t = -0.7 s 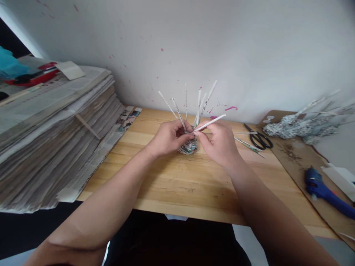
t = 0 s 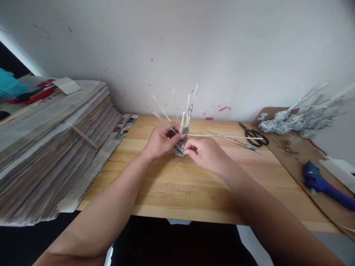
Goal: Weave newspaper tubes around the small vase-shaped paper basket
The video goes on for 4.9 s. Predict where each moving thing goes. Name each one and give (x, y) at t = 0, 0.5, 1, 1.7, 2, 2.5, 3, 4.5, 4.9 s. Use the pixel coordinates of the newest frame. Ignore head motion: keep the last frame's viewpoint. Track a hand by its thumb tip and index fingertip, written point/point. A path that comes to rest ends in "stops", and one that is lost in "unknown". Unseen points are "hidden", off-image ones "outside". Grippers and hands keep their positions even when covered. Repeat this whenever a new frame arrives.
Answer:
left hand: (187, 136)/(181, 136) (189, 139)/(180, 139) (187, 138)/(180, 138) (189, 137)/(182, 137) (188, 136)/(182, 137) (186, 138)/(181, 138) (186, 140)/(181, 139) (184, 133)/(186, 129) (181, 134)/(184, 132)
right hand: (186, 151)/(185, 154) (196, 132)/(191, 129) (190, 132)/(193, 133) (194, 132)/(190, 129) (190, 132)/(191, 133) (187, 134)/(188, 136) (186, 135)/(187, 137) (187, 136)/(185, 133) (186, 134)/(186, 137)

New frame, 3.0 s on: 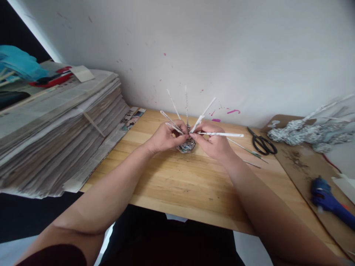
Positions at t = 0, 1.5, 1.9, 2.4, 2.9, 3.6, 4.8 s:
left hand: (190, 138)/(185, 136) (188, 131)/(191, 127) (186, 131)/(189, 130) (190, 133)/(188, 134) (189, 129)/(183, 131) (193, 133)/(185, 133) (190, 131)/(186, 134)
right hand: (191, 133)/(191, 135) (191, 134)/(190, 131) (191, 132)/(191, 135) (191, 128)/(189, 131) (185, 138)/(194, 136) (184, 142)/(185, 134) (185, 137)/(184, 129)

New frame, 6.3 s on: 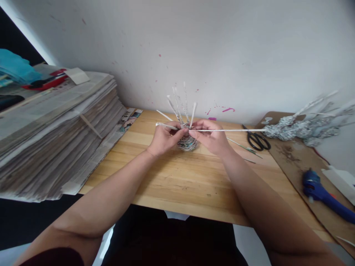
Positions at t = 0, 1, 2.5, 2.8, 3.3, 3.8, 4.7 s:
left hand: (190, 130)/(184, 134) (192, 135)/(188, 138) (175, 112)/(170, 124) (187, 132)/(187, 113) (186, 136)/(186, 113) (188, 131)/(184, 131) (192, 134)/(187, 130)

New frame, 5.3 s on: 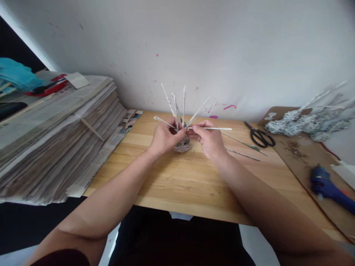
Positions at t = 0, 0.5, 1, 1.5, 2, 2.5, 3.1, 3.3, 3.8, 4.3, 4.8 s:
left hand: (187, 130)/(180, 132) (189, 131)/(184, 129) (190, 133)/(182, 131) (182, 129)/(182, 119) (186, 132)/(181, 125) (184, 126)/(176, 125) (183, 133)/(184, 111) (184, 136)/(188, 126) (184, 132)/(183, 130) (187, 132)/(184, 128) (186, 132)/(182, 133)
right hand: (190, 125)/(195, 128) (190, 130)/(187, 127) (189, 129)/(187, 130) (188, 130)/(185, 131) (187, 130)/(184, 130) (187, 131)/(184, 132) (187, 131)/(183, 131) (187, 132)/(182, 131) (190, 130)/(186, 131) (189, 130)/(186, 128) (191, 127)/(191, 124)

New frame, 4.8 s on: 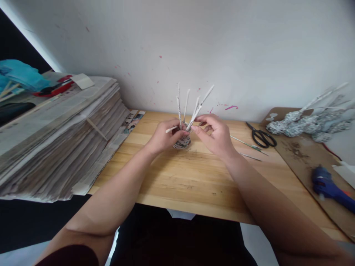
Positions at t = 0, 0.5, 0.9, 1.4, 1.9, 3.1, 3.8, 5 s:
left hand: (188, 132)/(184, 133) (185, 129)/(184, 130) (185, 127)/(184, 129) (185, 125)/(183, 128) (187, 127)/(184, 129) (189, 134)/(188, 118) (188, 133)/(191, 116) (187, 129)/(183, 131)
right hand: (193, 127)/(193, 124) (200, 121)/(201, 123) (205, 121)/(204, 126) (202, 122)/(196, 125) (200, 125)/(198, 127) (193, 130)/(190, 131) (192, 131)/(187, 131) (194, 126)/(194, 118)

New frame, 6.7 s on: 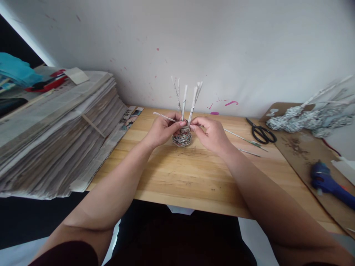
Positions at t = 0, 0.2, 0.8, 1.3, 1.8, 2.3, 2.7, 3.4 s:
left hand: (190, 124)/(183, 125) (189, 120)/(183, 119) (189, 130)/(188, 111) (190, 126)/(186, 126) (190, 127)/(185, 125) (189, 124)/(183, 125) (191, 126)/(184, 126) (188, 129)/(184, 128)
right hand: (191, 125)/(189, 129) (190, 126)/(188, 128) (192, 128)/(187, 129) (190, 125)/(191, 125) (192, 126)/(188, 122) (201, 119)/(199, 118) (190, 126)/(191, 125) (190, 128)/(188, 126)

